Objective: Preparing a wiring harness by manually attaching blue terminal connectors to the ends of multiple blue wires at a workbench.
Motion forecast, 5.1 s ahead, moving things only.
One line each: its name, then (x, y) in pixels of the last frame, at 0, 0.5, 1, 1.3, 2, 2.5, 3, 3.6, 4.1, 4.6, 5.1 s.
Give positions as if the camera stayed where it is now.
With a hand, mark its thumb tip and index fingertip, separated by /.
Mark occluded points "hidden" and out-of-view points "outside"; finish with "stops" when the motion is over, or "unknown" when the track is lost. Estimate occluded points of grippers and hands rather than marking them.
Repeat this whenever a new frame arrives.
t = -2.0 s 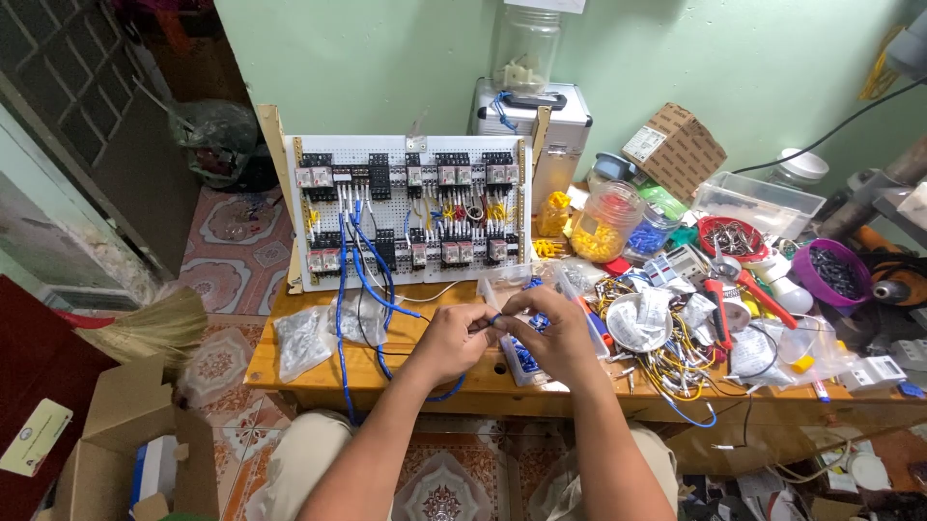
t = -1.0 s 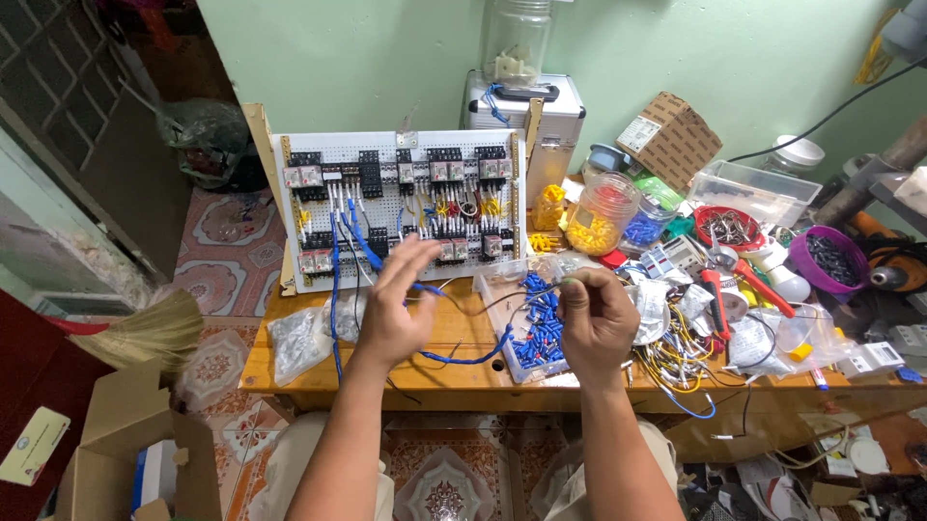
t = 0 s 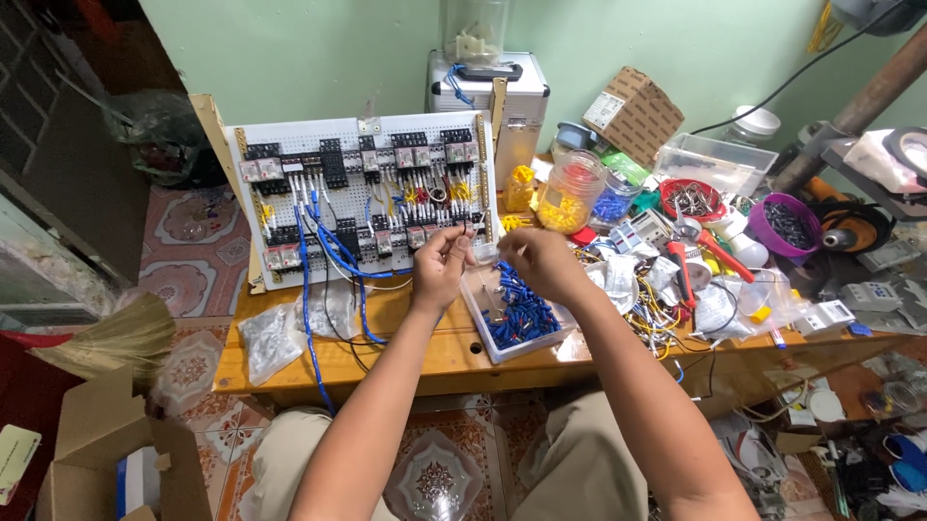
small blue terminal connector: hidden hidden hidden hidden (495, 238) (491, 240) (495, 237) (483, 255) (480, 257) hidden hidden
left hand: (464, 235)/(472, 231) (463, 247)/(470, 243) (468, 250)/(474, 246) (473, 254)/(477, 250) (480, 259)/(485, 259) (479, 261)/(485, 259) (481, 259)/(486, 259) (482, 260)/(488, 259) (481, 260)/(481, 265) (462, 251)/(467, 248) (469, 252)/(476, 250)
right hand: (506, 256)/(500, 248) (509, 285)/(511, 285) (509, 252)/(505, 244) (513, 221)/(516, 218) (499, 234)/(498, 217) (498, 238)/(492, 227) (505, 238)/(500, 226) (497, 252)/(487, 242) (492, 253)/(489, 254) (495, 231)/(495, 231) (488, 233)/(486, 229)

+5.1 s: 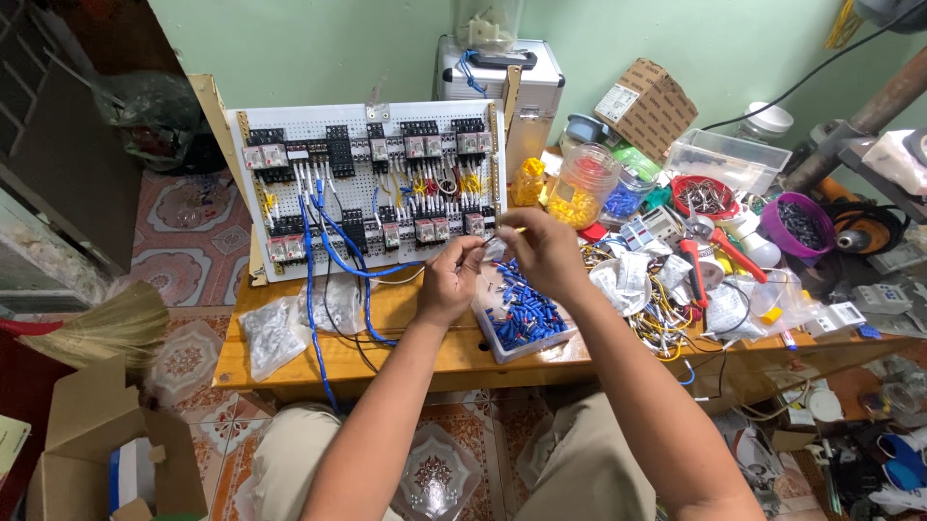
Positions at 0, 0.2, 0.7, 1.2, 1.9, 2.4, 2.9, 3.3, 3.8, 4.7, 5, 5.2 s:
blue cable with black and white wire ends: (368, 275) (368, 275) (363, 278) (369, 275) (371, 273) (370, 273) (370, 272) (366, 269) (356, 279) (364, 294) (360, 299) (361, 304)
long looped blue cable: (374, 336) (374, 336) (374, 336) (374, 336) (374, 336) (374, 336) (374, 336) (435, 341) (415, 337) (368, 347) stops
small blue terminal connector: hidden hidden hidden hidden hidden hidden hidden hidden hidden (552, 269) (533, 298) (531, 304)
left hand: (480, 247)/(487, 246) (471, 244)/(475, 242) (473, 244)/(476, 244) (480, 248)/(484, 252) (483, 247)/(487, 250) (483, 247)/(487, 251) (480, 247)/(487, 250) (497, 226)/(503, 227) (458, 233)/(463, 234) (491, 313)/(499, 307) (486, 318)/(498, 310) (488, 323)/(501, 315)
right hand: (500, 228)/(498, 224) (516, 263)/(512, 264) (516, 277)/(516, 272) (525, 235)/(518, 221) (517, 238)/(512, 234) (514, 239)/(506, 235) (488, 242)/(485, 247) (504, 226)/(495, 213) (509, 276)/(508, 276) (557, 272)/(550, 256) (534, 307)/(532, 278) (529, 312)/(528, 284)

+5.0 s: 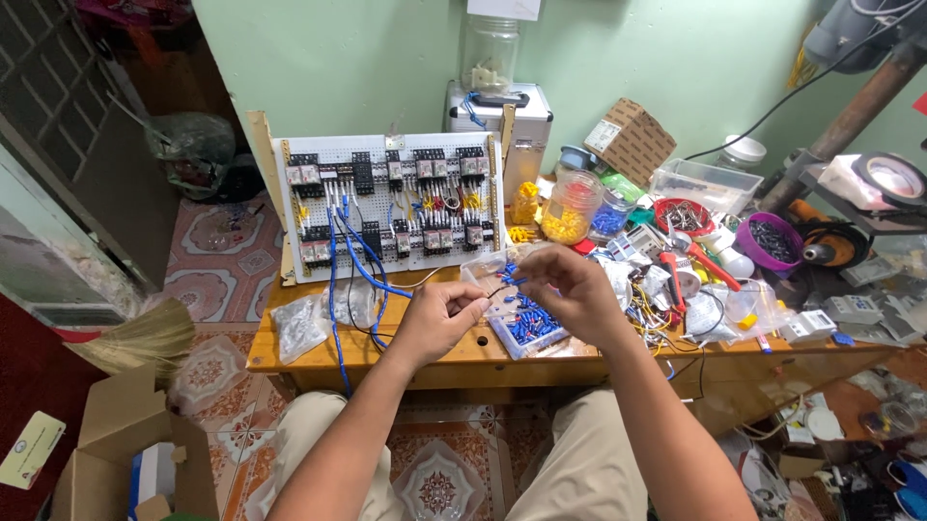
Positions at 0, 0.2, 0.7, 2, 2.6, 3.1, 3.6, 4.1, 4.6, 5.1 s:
blue cable with black and white wire ends: (378, 284) (379, 285) (379, 282) (372, 276) (376, 271) (371, 267) (369, 262) (365, 263) (370, 264) (375, 271)
small blue terminal connector: (519, 281) (517, 286) (509, 294) (463, 291) hidden hidden hidden hidden hidden hidden
left hand: (481, 302)/(492, 296) (483, 306)/(494, 300) (486, 311)/(496, 308) (458, 294)/(468, 289) (482, 255)/(489, 261) (474, 261)/(482, 267) (471, 263)/(477, 271) (467, 261)/(471, 269) (469, 257)/(469, 256) (478, 268)/(477, 272)
right hand: (520, 289)/(518, 264) (516, 293)/(515, 268) (515, 296)/(510, 284) (524, 278)/(518, 274) (490, 217)/(487, 199) (544, 42)/(559, 17) (549, 53)/(544, 60) (549, 46)/(551, 41) (529, 230)/(520, 223) (505, 281)/(509, 278)

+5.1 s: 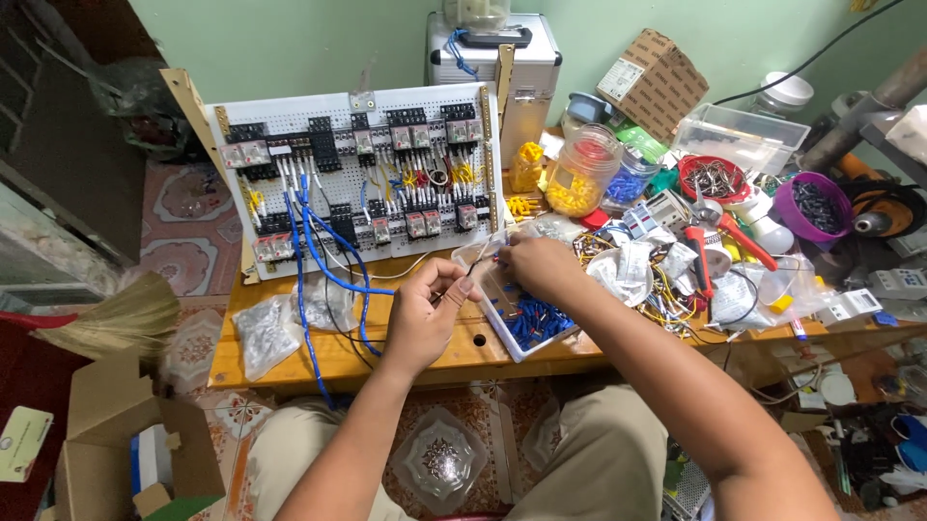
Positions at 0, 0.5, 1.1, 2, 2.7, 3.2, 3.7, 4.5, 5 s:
blue cable with black and white wire ends: (345, 285) (354, 287) (367, 285) (368, 285) (359, 290) (362, 288) (366, 289) hidden hidden
small blue terminal connector: hidden (529, 266) (539, 282) (542, 300) (507, 309) (505, 322) hidden hidden hidden
left hand: (471, 274)/(471, 278) (485, 303)/(486, 303) (498, 318)/(500, 318) (502, 326)/(508, 325) (501, 313)/(504, 319) (507, 320)/(508, 332) (503, 325)/(510, 328) unknown
right hand: (504, 268)/(509, 263) (536, 266)/(523, 253) (550, 283)/(539, 274) (553, 295)/(539, 287) (516, 316)/(512, 306) (511, 324)/(510, 320) (585, 316)/(582, 311) outside (648, 505)/(644, 499)

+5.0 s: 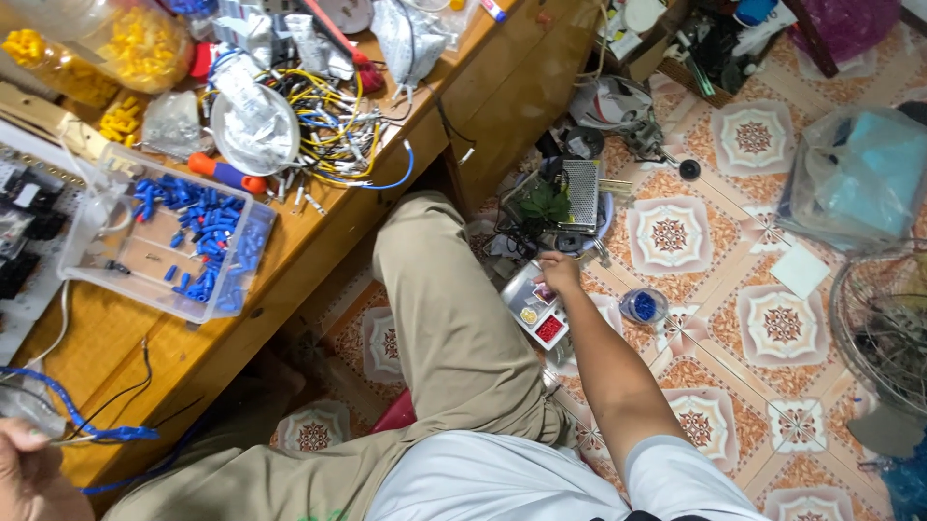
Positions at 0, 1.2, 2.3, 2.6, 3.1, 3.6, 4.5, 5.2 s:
small blue terminal connector: hidden hidden hidden outside (22, 373) outside hidden hidden
left hand: (1, 424)/(36, 447) outside outside/(9, 375) (8, 383)/(18, 373) (45, 378)/(28, 355) (39, 385)/(6, 371) outside/(2, 374) (13, 380)/(20, 369)
right hand: (540, 260)/(536, 257) (22, 260)/(19, 237) outside (3, 356)/outside (26, 372)/(25, 365) outside (172, 222)/(182, 218) (181, 220)/(190, 206)

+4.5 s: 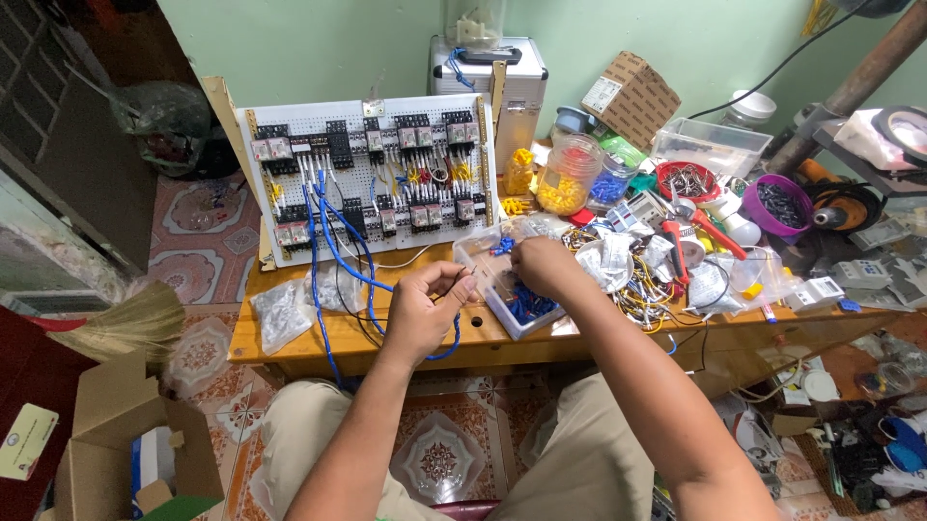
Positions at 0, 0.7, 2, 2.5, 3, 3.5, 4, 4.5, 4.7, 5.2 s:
small blue terminal connector: hidden hidden hidden hidden hidden hidden hidden (502, 266) (505, 271) (505, 285)
left hand: (474, 278)/(477, 278) (478, 284)/(481, 282) (485, 308)/(495, 305) (494, 319)/(493, 311) (494, 322)/(498, 320) (491, 294)/(494, 286) (476, 288)/(484, 276) (478, 289)/(484, 276) (483, 294)/(489, 280) (486, 301)/(496, 287)
right hand: (517, 269)/(521, 272) (518, 272)/(525, 269) (502, 307)/(493, 293) (506, 317)/(498, 310) (574, 288)/(564, 298) (522, 252)/(516, 253) (524, 269)/(530, 269) (510, 271)/(504, 260) (514, 272)/(511, 267) (514, 290)/(506, 278)

